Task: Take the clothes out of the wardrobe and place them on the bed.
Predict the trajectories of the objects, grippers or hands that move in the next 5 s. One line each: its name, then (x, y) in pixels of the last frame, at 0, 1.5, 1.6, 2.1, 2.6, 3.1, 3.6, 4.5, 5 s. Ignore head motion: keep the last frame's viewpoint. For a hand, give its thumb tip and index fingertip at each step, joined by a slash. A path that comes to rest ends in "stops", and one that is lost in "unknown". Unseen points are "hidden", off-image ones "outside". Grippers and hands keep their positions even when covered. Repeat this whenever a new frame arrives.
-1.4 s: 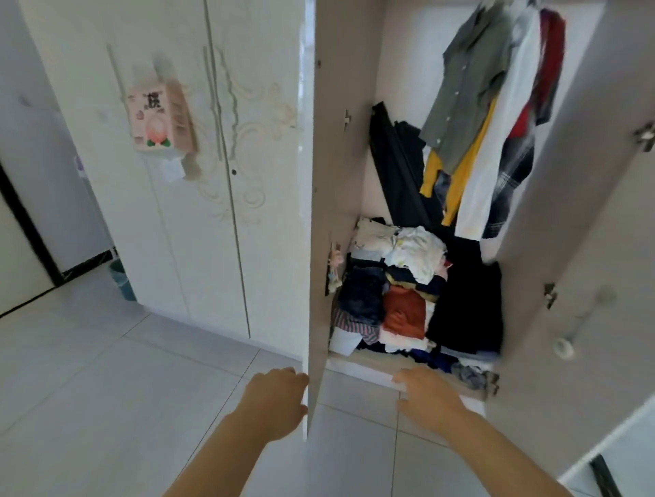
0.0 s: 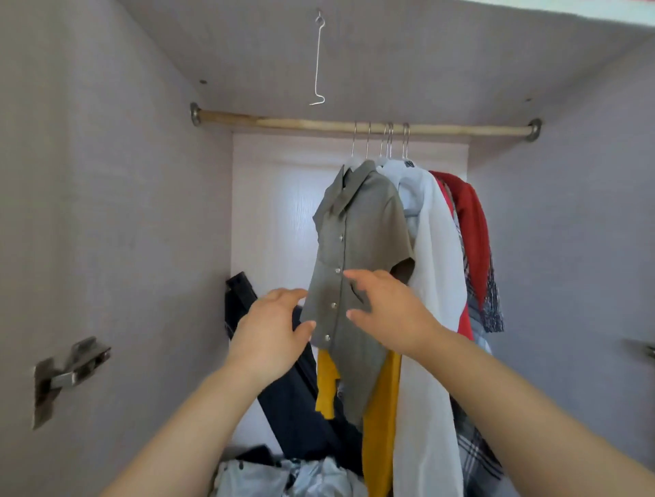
olive green button-up shirt on hanger: (356, 272) (351, 248) (342, 247) (294, 316) (269, 460) outside hidden hidden hidden
left hand: (313, 312)/(306, 277) (298, 188)/(291, 165) (295, 185)/(286, 161) (242, 241)/(232, 216) (218, 370)/(207, 352) (211, 468)/(189, 448) unknown
right hand: (344, 304)/(341, 262) (353, 154)/(354, 148) (348, 147)/(349, 141) (278, 231)/(271, 220) (264, 348)/(257, 336) (256, 408)/(242, 396) unknown

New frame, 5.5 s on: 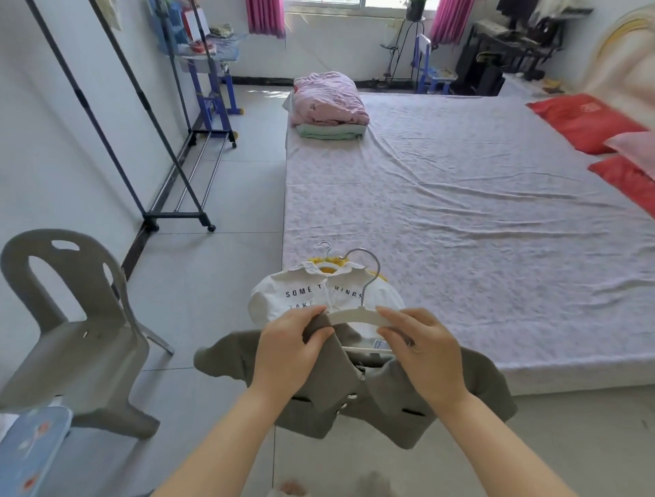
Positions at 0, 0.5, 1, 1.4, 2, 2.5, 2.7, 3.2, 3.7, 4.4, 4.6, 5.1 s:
olive green button-up shirt on hanger: (355, 389) (343, 333) (335, 328) (339, 336) stops
left hand: (327, 328)/(324, 306) (320, 242)/(319, 232) (313, 250)/(303, 240) (338, 249)/(333, 242) (418, 310)/(425, 303) outside unknown
right hand: (382, 330)/(379, 308) (357, 239)/(350, 223) (355, 254)/(352, 246) (385, 266)/(385, 260) (464, 385)/(479, 382) outside unknown

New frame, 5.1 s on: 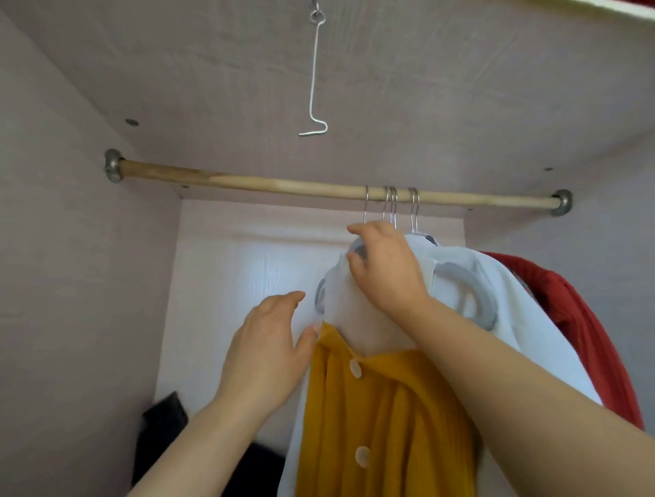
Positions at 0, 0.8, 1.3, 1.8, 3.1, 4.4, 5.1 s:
yellow and white knit top on hanger: (384, 420) (383, 379) (336, 456) outside hidden hidden hidden
left hand: (317, 315)/(304, 277) (314, 275)/(304, 241) (277, 304)/(261, 272) outside unknown
right hand: (352, 251)/(349, 224) (375, 240)/(375, 228) (301, 289)/(298, 264) outside unknown

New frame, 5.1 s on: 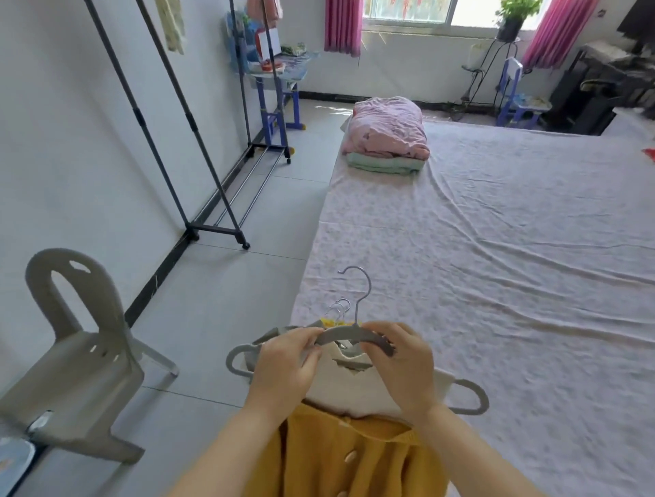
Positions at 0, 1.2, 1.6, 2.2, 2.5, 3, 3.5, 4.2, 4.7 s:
yellow and white knit top on hanger: (353, 451) (352, 429) stops
left hand: (318, 349)/(325, 329) (361, 399)/(368, 391) outside unknown
right hand: (365, 342)/(362, 325) outside/(452, 489) outside unknown

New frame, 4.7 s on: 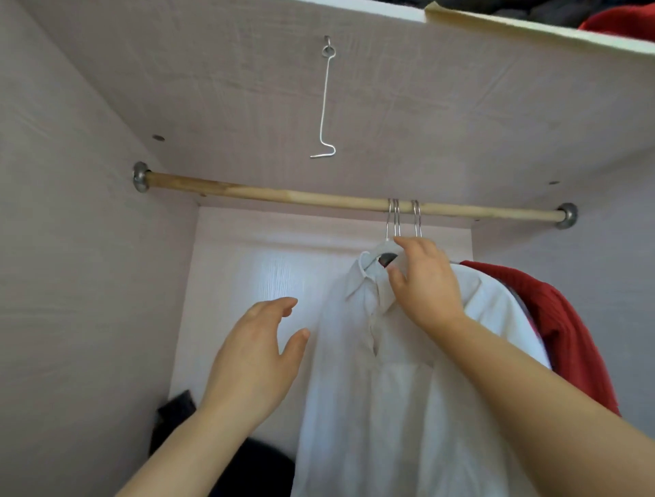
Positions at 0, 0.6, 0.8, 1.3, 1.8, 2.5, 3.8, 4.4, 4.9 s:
white collared shirt on hanger: (399, 400) (393, 361) (383, 351) outside hidden hidden hidden hidden hidden
left hand: (301, 321)/(296, 285) (326, 297)/(319, 266) (314, 277)/(310, 246) (234, 483)/(239, 440) unknown
right hand: (394, 264)/(397, 235) (399, 243)/(398, 234) (389, 225)/(390, 210) (286, 426)/(276, 399) outside unknown

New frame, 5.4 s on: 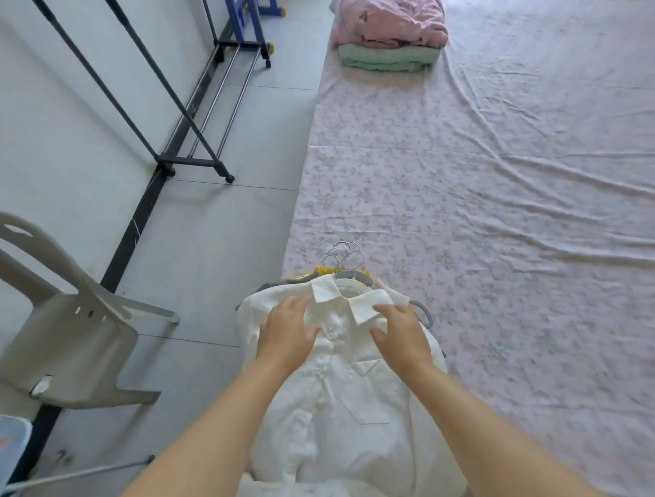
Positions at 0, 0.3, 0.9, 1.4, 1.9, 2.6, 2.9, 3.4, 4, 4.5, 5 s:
left hand: (317, 319)/(307, 290) (328, 335)/(322, 304) (389, 478)/(412, 437) outside unknown
right hand: (373, 325)/(375, 303) (391, 361)/(403, 335) outside unknown

